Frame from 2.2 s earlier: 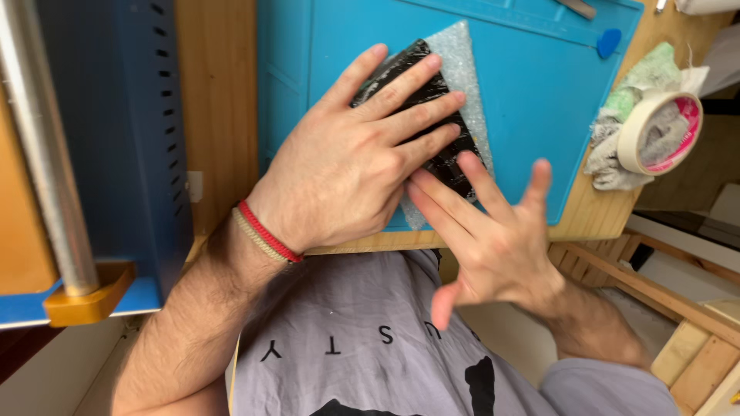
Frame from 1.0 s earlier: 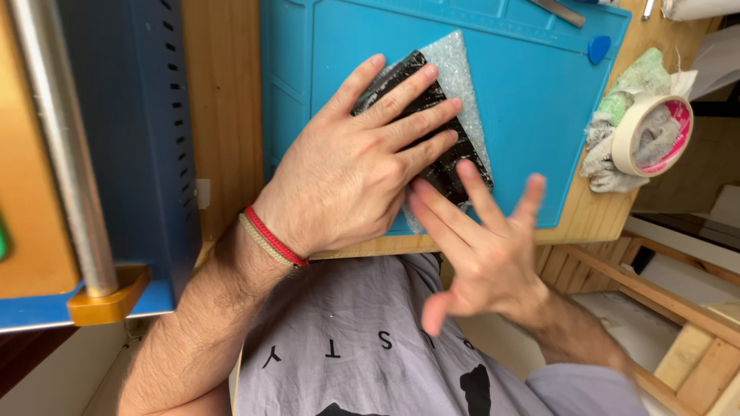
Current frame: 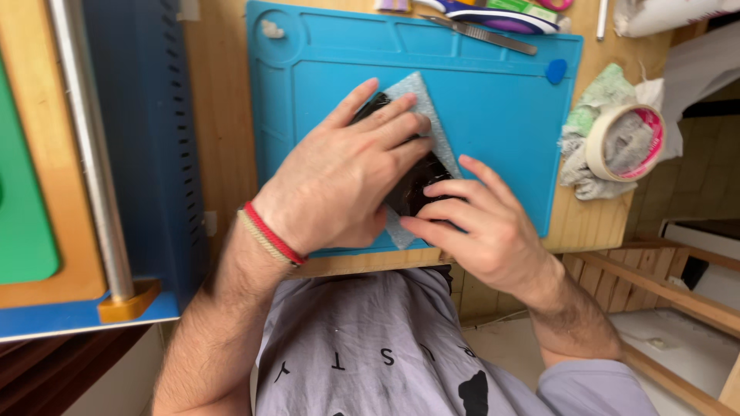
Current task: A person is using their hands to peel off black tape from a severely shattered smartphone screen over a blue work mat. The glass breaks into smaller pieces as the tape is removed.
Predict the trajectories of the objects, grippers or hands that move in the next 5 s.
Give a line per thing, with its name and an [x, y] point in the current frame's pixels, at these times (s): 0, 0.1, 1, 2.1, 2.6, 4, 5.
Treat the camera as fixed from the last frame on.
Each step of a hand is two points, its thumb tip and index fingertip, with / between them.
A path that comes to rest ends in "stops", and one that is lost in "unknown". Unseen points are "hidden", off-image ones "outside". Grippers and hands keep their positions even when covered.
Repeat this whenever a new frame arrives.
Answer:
black phone screen panel: [405, 162] [407, 170] [356, 178] [353, 176] [353, 176] [351, 181] [356, 186]
bubble wrap sheet: [425, 133] [428, 143] [343, 137] stops
left hand: [384, 204]/[426, 156] [370, 201]/[414, 157] [411, 200]/[404, 175] [404, 198]/[401, 172] [404, 197]/[403, 173] [386, 205]/[401, 172] [424, 280]/[397, 207]
right hand: [420, 229]/[413, 232] [518, 219]/[487, 224] [426, 184]/[417, 169] [402, 267]/[410, 148] [414, 298]/[419, 173] [424, 235]/[371, 123] [439, 253]/[388, 173]

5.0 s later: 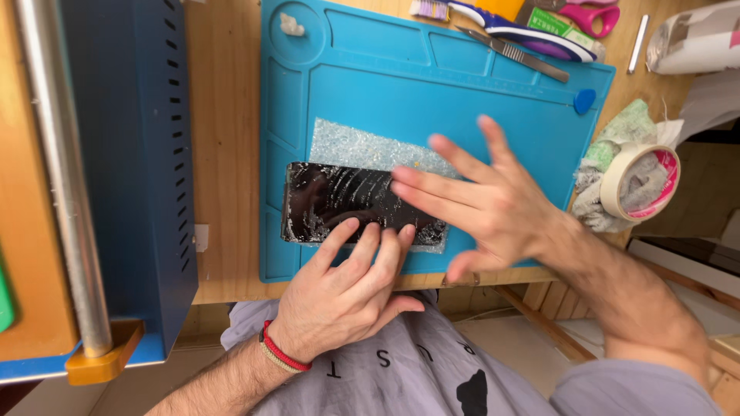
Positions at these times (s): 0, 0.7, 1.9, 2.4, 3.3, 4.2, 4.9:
black phone screen panel: [365, 205] [366, 204] [362, 200] [369, 201] [355, 201] [356, 204] [350, 207]
small whitish wad of adhesive: hidden hidden [424, 189] [418, 187] [407, 182] [407, 181] hidden
left hand: [431, 313]/[410, 234] [424, 318]/[401, 250] [363, 235]/[335, 169] [364, 235]/[335, 168] [357, 236]/[329, 167] [359, 238]/[319, 173] [360, 245]/[313, 163]
right hand: [452, 289]/[401, 194] [445, 203]/[425, 197] [476, 304]/[431, 199] [456, 325]/[407, 196] [465, 313]/[414, 193] [455, 317]/[417, 187] [409, 314]/[351, 182]

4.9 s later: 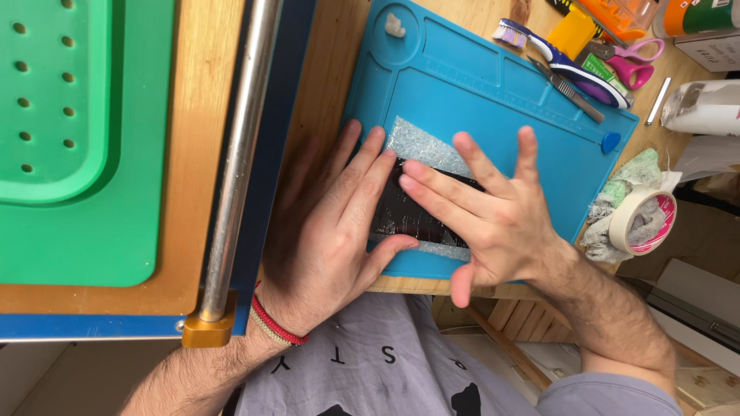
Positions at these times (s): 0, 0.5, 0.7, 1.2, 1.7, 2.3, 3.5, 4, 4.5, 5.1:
black phone screen panel: [422, 208] [421, 205] [420, 204] [417, 206] [437, 217] [438, 216] [432, 210] [427, 216] [431, 214] [429, 201]
small whitish wad of adhesive: hidden hidden hidden hidden [434, 190] hidden hidden hidden hidden [409, 180]
left hand: [426, 246]/[392, 161] [416, 245]/[376, 145] [415, 245]/[369, 142] [422, 249]/[355, 135] [431, 255]/[393, 147] [438, 256]/[377, 134] [428, 246]/[372, 157] [429, 259]/[412, 176] [488, 345]/[453, 261] [470, 316]/[486, 246]
right hand: [455, 317]/[407, 185] [467, 325]/[428, 196] [453, 320]/[419, 181] [411, 309]/[392, 156] [457, 295]/[439, 186] [458, 312]/[414, 177] [461, 315]/[432, 169] [448, 323]/[426, 177] [441, 202]/[409, 185] [413, 191]/[410, 180]

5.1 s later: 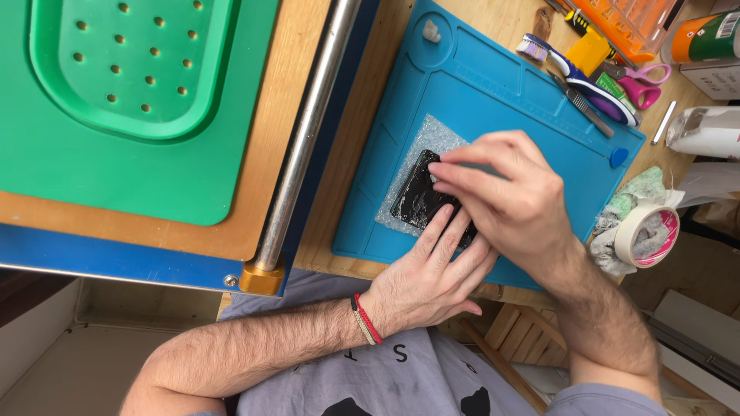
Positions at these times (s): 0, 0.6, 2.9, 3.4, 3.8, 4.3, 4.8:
black phone screen panel: [445, 202] [463, 204] [463, 199] [454, 199] [456, 196] [465, 203] [477, 211]
small whitish wad of adhesive: [435, 176] hidden [412, 197] [417, 217] [408, 202] [416, 208] [508, 196]
left hand: [479, 317]/[499, 246] [495, 333]/[513, 270] [447, 287]/[496, 241] [353, 360]/[408, 211] [419, 328]/[464, 205] [491, 296]/[515, 247] [497, 333]/[505, 269]
right hand: [437, 186]/[436, 175] [367, 309]/[418, 186] [361, 371]/[409, 231] [480, 288]/[504, 236] [375, 341]/[465, 210] [348, 368]/[424, 211] [531, 199]/[538, 195]

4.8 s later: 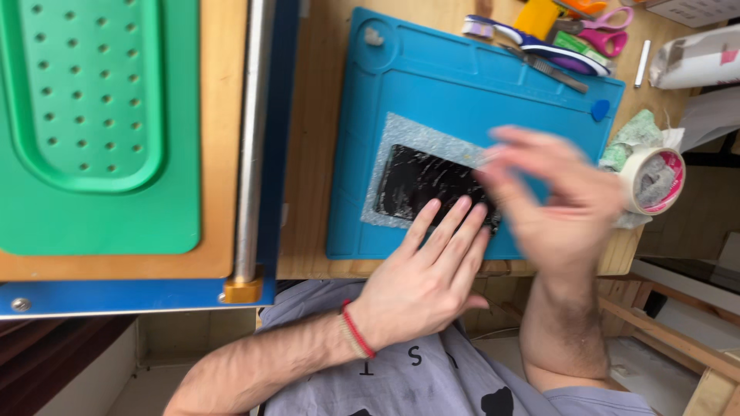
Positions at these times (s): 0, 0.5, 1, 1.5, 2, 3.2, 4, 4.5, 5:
black phone screen panel: [442, 191] [457, 189] [487, 193] [448, 196] [442, 200] stops
small whitish wad of adhesive: [463, 170] [539, 143] stops
left hand: [487, 302]/[479, 240] [436, 217]/[445, 167] [515, 225]/[487, 171] [472, 176]/[446, 205] [460, 184]/[421, 205] [461, 194]/[423, 210] [464, 195]/[427, 212] [464, 194]/[421, 207] [465, 192]/[427, 209]
right hand: [480, 168]/[483, 163] [552, 178]/[551, 165] [522, 199]/[520, 196] [463, 176]/[485, 176] [468, 171]/[476, 165] [489, 147]/[471, 145] [473, 157]/[465, 147] [456, 161]/[461, 151] [473, 129]/[454, 145]

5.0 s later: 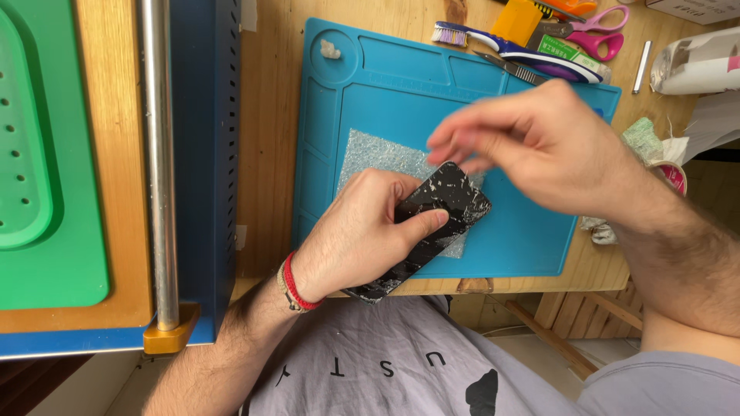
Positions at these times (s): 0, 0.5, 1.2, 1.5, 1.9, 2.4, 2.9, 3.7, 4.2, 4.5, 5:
black phone screen panel: [419, 232] [420, 231] [431, 221] [448, 221] [419, 222] [411, 221] [427, 232] [438, 245] [439, 246] [442, 223] [431, 223]
left hand: [446, 219]/[401, 237] [447, 215]/[399, 232] [448, 207]/[415, 224] [461, 196]/[458, 210] [431, 196]/[437, 200] [424, 196]/[414, 218] [439, 207]/[408, 236] [451, 219]/[411, 246] [451, 223]/[438, 243] [457, 211]/[447, 199] [428, 191]/[403, 228]
right hand: [453, 155]/[432, 171] [421, 191]/[429, 165] [539, 89]/[502, 53] [466, 191]/[484, 169] [445, 198]/[447, 170] [461, 194]/[442, 168] [429, 189]/[445, 180] [444, 178]/[439, 181] [531, 111]/[505, 82] [550, 156]/[531, 116] [469, 201]/[462, 175]

